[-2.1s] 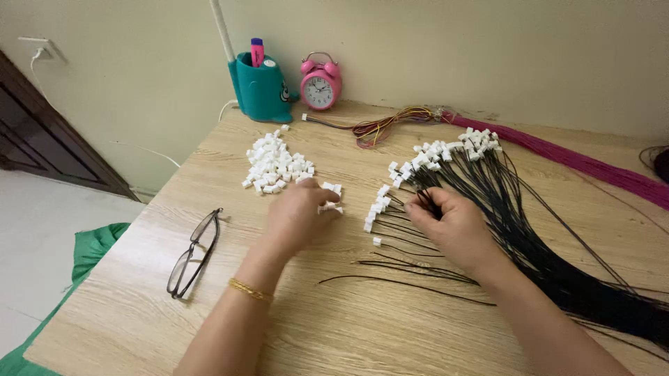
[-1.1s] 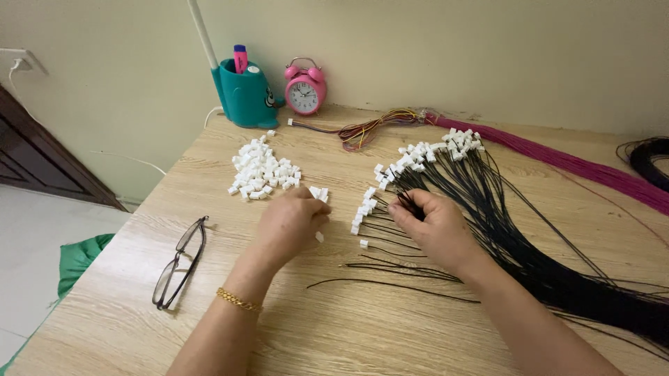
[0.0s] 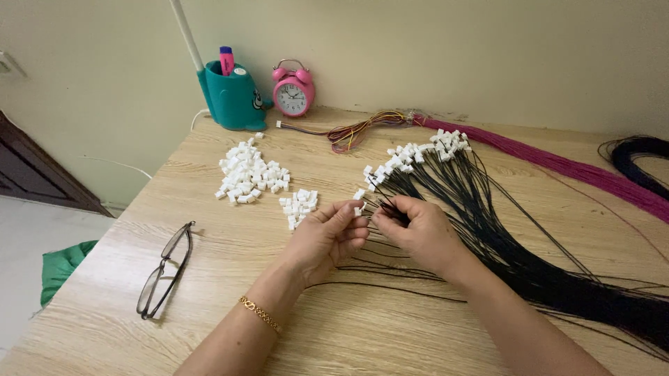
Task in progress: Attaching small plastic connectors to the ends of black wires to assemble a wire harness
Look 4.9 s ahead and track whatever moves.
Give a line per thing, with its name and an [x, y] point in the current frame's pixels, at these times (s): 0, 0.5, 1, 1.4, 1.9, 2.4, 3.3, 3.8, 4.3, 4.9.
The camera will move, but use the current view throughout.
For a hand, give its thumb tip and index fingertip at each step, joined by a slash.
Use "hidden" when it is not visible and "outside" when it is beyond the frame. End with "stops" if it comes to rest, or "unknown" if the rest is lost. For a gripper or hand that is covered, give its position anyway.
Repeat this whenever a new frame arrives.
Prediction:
left hand: [351, 208]/[360, 206] [363, 223]/[368, 212] [361, 222]/[363, 216] [359, 223]/[361, 211] [358, 224]/[364, 210] [363, 226]/[368, 211] [366, 225]/[364, 206] [367, 217]/[367, 211] [364, 215]/[363, 210] [369, 236]/[374, 229]
right hand: [375, 220]/[377, 217] [372, 222]/[371, 218] [374, 223]/[380, 223] [372, 225]/[381, 226] [375, 225]/[382, 225] [374, 224]/[382, 224] [383, 210]/[377, 218] [366, 227]/[361, 225] [371, 221]/[369, 217] [388, 196]/[387, 199]

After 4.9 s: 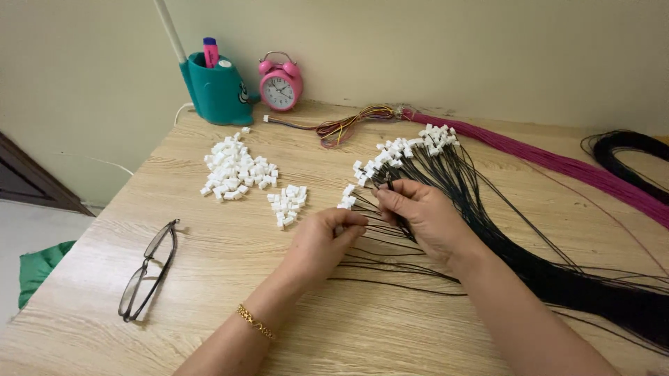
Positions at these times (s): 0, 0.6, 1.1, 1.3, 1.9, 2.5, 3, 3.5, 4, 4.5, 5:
bundle of black wires: [489, 238] [484, 237] [485, 238] [485, 238] [485, 236] [474, 233] [475, 233] stops
left hand: [359, 231]/[365, 224] [352, 204]/[354, 200] [352, 209]/[353, 207] [354, 210]/[355, 207] [349, 207]/[349, 206] [289, 217]/[293, 206] [293, 217]/[295, 216] [343, 213]/[351, 201] stops
right hand: [379, 190]/[378, 193] [363, 210]/[360, 212] [365, 202]/[363, 213] [363, 207]/[362, 220] [370, 198]/[368, 207] [363, 206]/[361, 208] [366, 207]/[365, 207] [363, 212]/[364, 210] [362, 212]/[362, 212] [361, 215]/[365, 213] [361, 220]/[364, 216]

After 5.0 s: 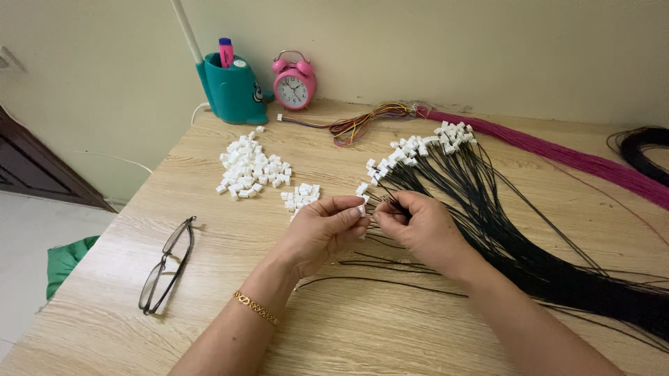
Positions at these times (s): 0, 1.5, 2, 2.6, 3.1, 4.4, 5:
small white plastic connector: hidden hidden hidden [349, 212] [364, 209] stops
left hand: [358, 213]/[362, 203] [369, 217]/[369, 214] [290, 224]/[293, 211] [344, 216]/[348, 203] [369, 220]/[370, 201] [356, 206]/[363, 201] [359, 213]/[362, 202]

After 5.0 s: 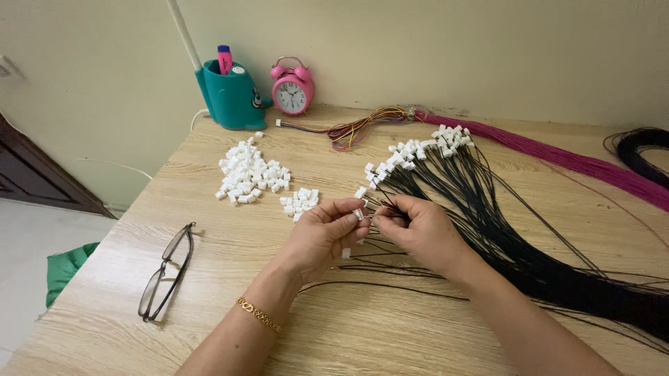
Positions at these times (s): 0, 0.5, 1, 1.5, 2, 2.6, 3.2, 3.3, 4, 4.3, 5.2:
left hand: [357, 218]/[361, 206] [360, 219]/[362, 207] [361, 220]/[363, 209] [354, 218]/[356, 206] [357, 220]/[359, 207] [361, 222]/[363, 209] [361, 229]/[363, 218] [364, 228]/[366, 218] [363, 221]/[363, 216] [310, 195]/[315, 185] [309, 217]/[305, 205]

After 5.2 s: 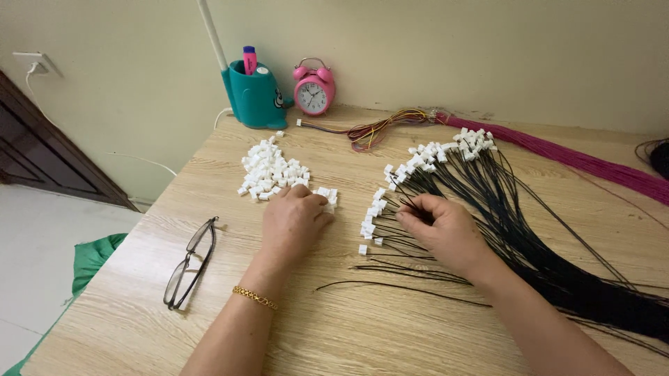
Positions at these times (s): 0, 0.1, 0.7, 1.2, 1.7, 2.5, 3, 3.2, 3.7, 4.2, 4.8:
left hand: [329, 216]/[325, 204] [331, 216]/[327, 206] [330, 216]/[329, 207] [339, 212]/[339, 200] [356, 210]/[354, 209] [379, 217]/[384, 208] stops

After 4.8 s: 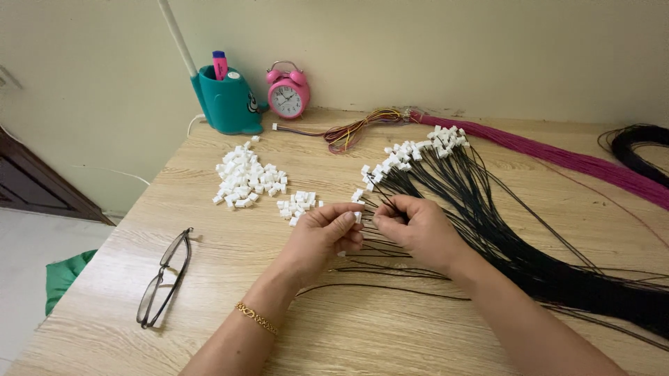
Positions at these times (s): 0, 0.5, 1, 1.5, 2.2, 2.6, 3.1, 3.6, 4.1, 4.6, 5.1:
left hand: [353, 215]/[362, 209] [354, 214]/[361, 209] [358, 219]/[362, 214] [360, 225]/[358, 219] [359, 212]/[358, 209] [288, 222]/[290, 212] [293, 222]/[296, 215] [345, 214]/[353, 202] [352, 224]/[357, 208] stops
right hand: [375, 224]/[376, 222] [373, 227]/[376, 226] [370, 225]/[375, 226] [379, 207]/[371, 216] [369, 218]/[364, 222] [370, 219]/[366, 220] [367, 217]/[364, 216] [369, 215]/[366, 218] [370, 223]/[369, 220] stops

